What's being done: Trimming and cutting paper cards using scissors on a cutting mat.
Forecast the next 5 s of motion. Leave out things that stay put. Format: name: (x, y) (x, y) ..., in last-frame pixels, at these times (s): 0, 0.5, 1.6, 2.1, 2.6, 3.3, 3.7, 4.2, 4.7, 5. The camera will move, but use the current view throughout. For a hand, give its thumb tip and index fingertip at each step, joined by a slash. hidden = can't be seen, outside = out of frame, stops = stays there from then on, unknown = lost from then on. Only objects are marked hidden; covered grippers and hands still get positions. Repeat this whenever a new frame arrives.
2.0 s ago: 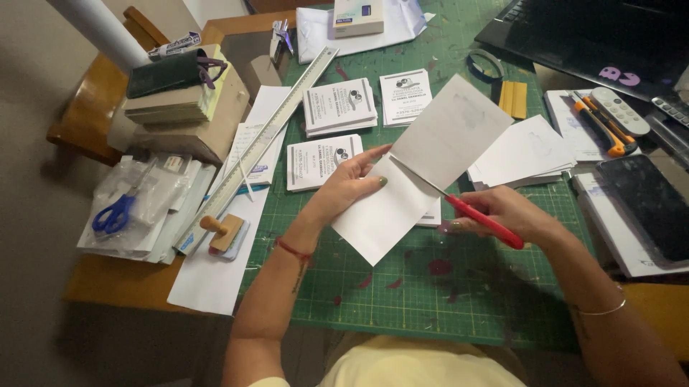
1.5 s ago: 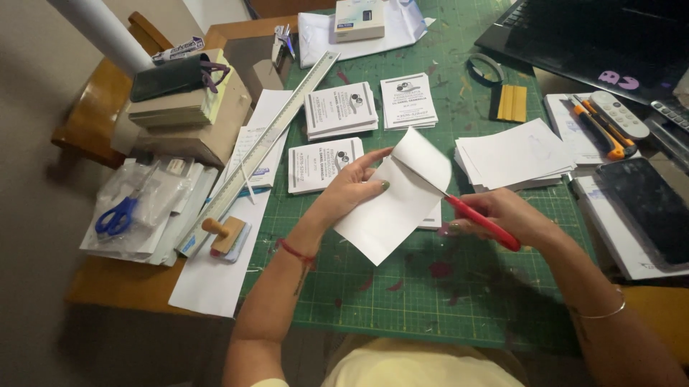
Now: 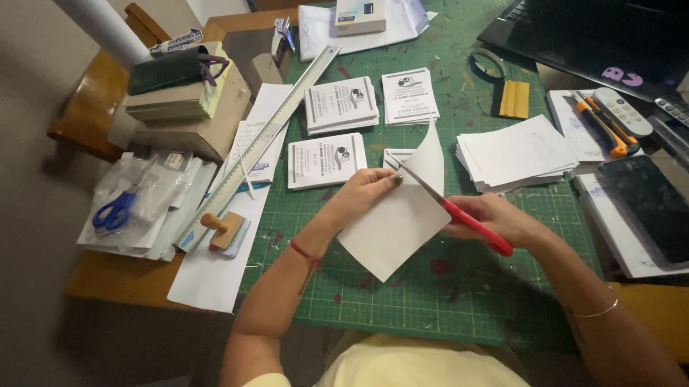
red-handled scissors: (456, 212) (454, 212) (459, 206) (456, 216) (454, 216) (456, 222) (481, 202) (531, 151) (546, 149) (516, 165)
white paper card: (398, 210) (402, 213) (411, 215) (414, 227) (415, 228) (396, 236) (381, 227) (388, 259) (391, 244) (386, 203)
white paper card half: hidden hidden hidden hidden hidden hidden (428, 157) (460, 176) (473, 174) (456, 196)
left hand: (399, 181)/(407, 190) (404, 185)/(411, 192) (403, 189)/(389, 148) (397, 190)/(404, 152) (403, 199)/(415, 171) (401, 201)/(411, 180) (388, 180)/(390, 164) (408, 215)/(425, 206) (402, 202)/(422, 167) (377, 171)/(390, 143)
right hand: (445, 229)/(443, 228) (446, 228)/(445, 228) (448, 226)/(444, 223) (447, 233)/(434, 227) (446, 234)/(430, 226) (446, 241)/(440, 240) (468, 232)/(457, 230) (515, 162)/(501, 160) (503, 169)/(501, 163) (485, 189)/(487, 180)

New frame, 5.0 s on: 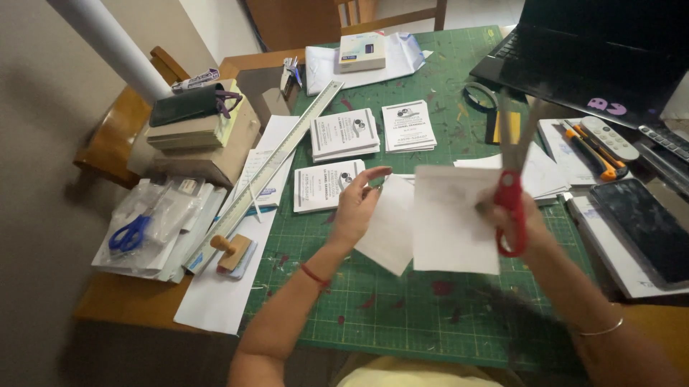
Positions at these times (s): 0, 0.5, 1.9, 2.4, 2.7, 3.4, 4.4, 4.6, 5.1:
red-handled scissors: (510, 189) (484, 192) (639, 169) (646, 172) (633, 170) (613, 169) (542, 181) (534, 182) (496, 192)
white paper card: (388, 226) (399, 230) (487, 154) (535, 167) (511, 169) stops
white paper card half: (455, 219) (440, 224) (474, 158) (526, 172) (513, 172) stops
left hand: (379, 196)/(390, 170) (401, 199)/(398, 175) (429, 163)/(433, 144) (483, 161)/(490, 159) (521, 178)/(496, 144) (513, 218)/(507, 156) outside/(584, 375) (441, 249)/(448, 195) (414, 238)/(413, 196)
right hand: (483, 212)/(484, 204) (458, 213)/(457, 206) (597, 160)/(593, 145) (603, 157)/(607, 148) (589, 163)/(590, 151) (569, 164)/(571, 154) (510, 183)/(507, 175) (504, 185)/(501, 175) (468, 204)/(470, 187)

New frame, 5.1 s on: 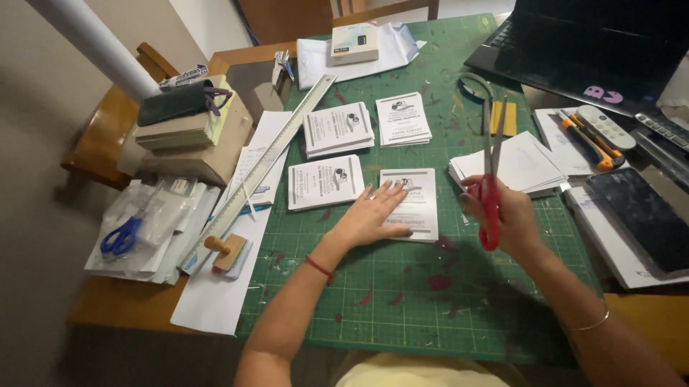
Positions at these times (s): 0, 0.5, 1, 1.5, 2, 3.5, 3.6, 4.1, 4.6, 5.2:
red-handled scissors: (491, 187) (483, 190) (480, 211) (450, 232) (483, 220) (463, 231) (466, 233) (464, 230) (457, 230) (454, 228)
folded printed paper card: (411, 204) (420, 192) (427, 188) (390, 196) (406, 213) (371, 206) (370, 200) (400, 186) (405, 194) (400, 201)
left hand: (409, 234)/(408, 192) (394, 191)/(391, 175) (378, 181)/(369, 151) (384, 190)/(407, 178) (387, 189)/(389, 182) (365, 187)/(373, 155) (366, 187)/(372, 152) (372, 194)/(384, 161) (377, 203)/(387, 162) (377, 203)/(387, 164)
right hand: (463, 200)/(464, 183) (457, 204)/(464, 181) (460, 214)/(461, 199) (440, 243)/(437, 230) (472, 198)/(465, 205) (454, 254)/(450, 241) (459, 258)/(452, 247) (457, 257)/(450, 246) (447, 253)/(453, 246) (444, 254)/(451, 246)

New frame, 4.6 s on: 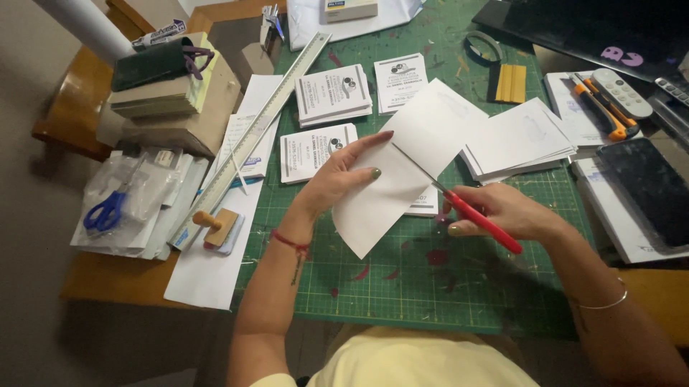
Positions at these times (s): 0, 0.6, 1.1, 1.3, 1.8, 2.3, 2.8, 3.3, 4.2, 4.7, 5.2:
folded printed paper card: (407, 167) (402, 174) (404, 172) (403, 174) (401, 174) (404, 167) (403, 165) (400, 169) (397, 187) (398, 198) (398, 196)
left hand: (375, 175)/(386, 130) (375, 175)/(386, 132) (378, 176)/(389, 133) (378, 176)/(389, 133) (376, 178)/(388, 134) (376, 177)/(387, 133) (377, 177)/(386, 128) (376, 150)/(385, 155) (388, 159)/(393, 171) (397, 168)/(399, 182) (397, 166)/(400, 181)

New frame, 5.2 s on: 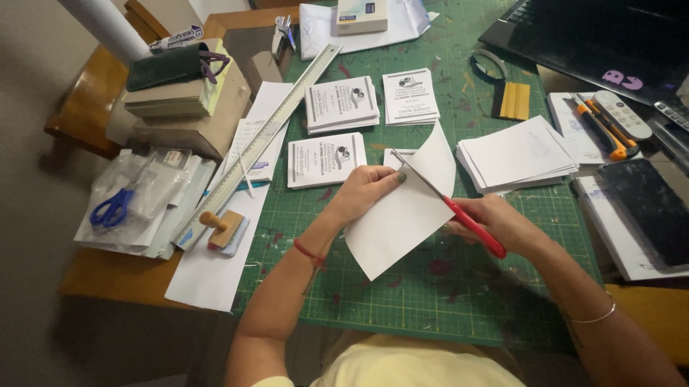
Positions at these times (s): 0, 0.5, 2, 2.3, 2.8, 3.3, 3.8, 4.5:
red-handled scissors: (456, 210) (454, 210) (481, 221) (481, 224) (482, 226) (481, 227) (483, 228) (486, 230)
folded printed paper card: (405, 204) (406, 204) (382, 188) (397, 201) (414, 192) (425, 187) (431, 186) (435, 189)
white paper card half: hidden hidden (458, 192) (458, 192) (458, 192) (458, 192) (473, 196) (448, 188)
left hand: (405, 175)/(407, 190) (404, 178)/(404, 191) (364, 146)/(367, 148) (384, 160)/(382, 177) (403, 153)/(406, 157) (415, 145)/(414, 145) (424, 142)/(427, 150) (433, 158)/(436, 159)
right hand: (449, 228)/(449, 230) (450, 225)/(452, 229) (479, 241)/(484, 237) (476, 239)/(488, 242) (479, 236)/(479, 231) stops

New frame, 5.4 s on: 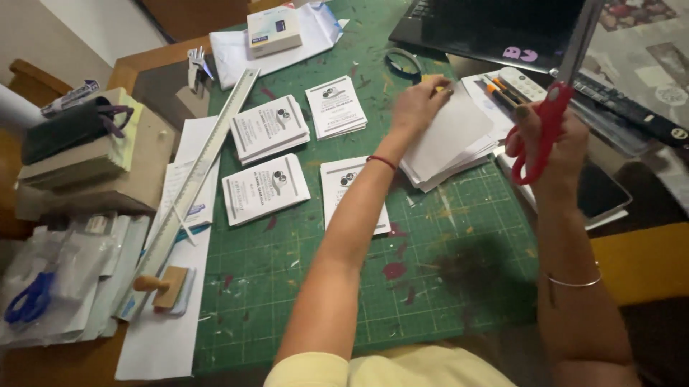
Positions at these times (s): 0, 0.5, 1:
red-handled scissors: (553, 103) (516, 115) (435, 157)
left hand: (451, 90)/(449, 86) (444, 121)/(439, 101) (365, 240)/(363, 189)
right hand: (523, 113)/(523, 116) (486, 123)/(488, 128) (409, 172)/(419, 170)

